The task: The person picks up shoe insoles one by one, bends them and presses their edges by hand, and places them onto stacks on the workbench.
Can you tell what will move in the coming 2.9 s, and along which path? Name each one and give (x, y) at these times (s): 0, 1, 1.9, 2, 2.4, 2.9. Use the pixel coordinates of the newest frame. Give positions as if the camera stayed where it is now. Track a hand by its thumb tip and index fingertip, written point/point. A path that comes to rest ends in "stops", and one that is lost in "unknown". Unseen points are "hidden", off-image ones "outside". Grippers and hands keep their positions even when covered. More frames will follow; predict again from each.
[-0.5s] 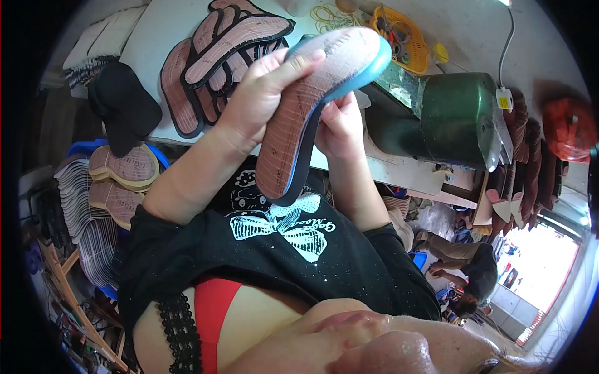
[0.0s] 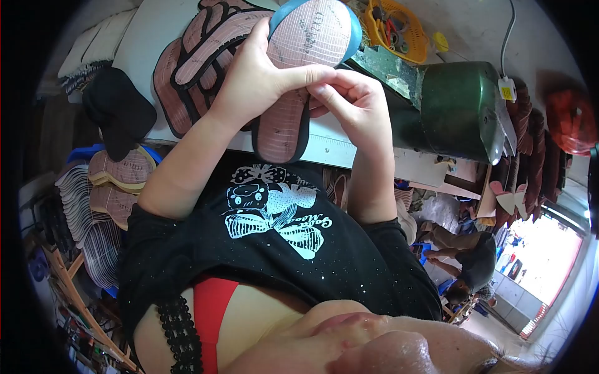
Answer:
pink insole with blue sole backing: (299, 73) (321, 64) (324, 29) (322, 28) (295, 27) (272, 69)
left hand: (322, 69)/(304, 34) (326, 28)/(296, 14) (332, 28)/(331, 16) (329, 26)/(324, 15) (317, 24)/(299, 19) (314, 41)/(289, 41)
right hand: (315, 87)/(311, 88) (339, 65)/(332, 70) (338, 46)/(317, 47) (340, 43)/(317, 45) (342, 41)/(317, 43) (336, 45)/(320, 46)

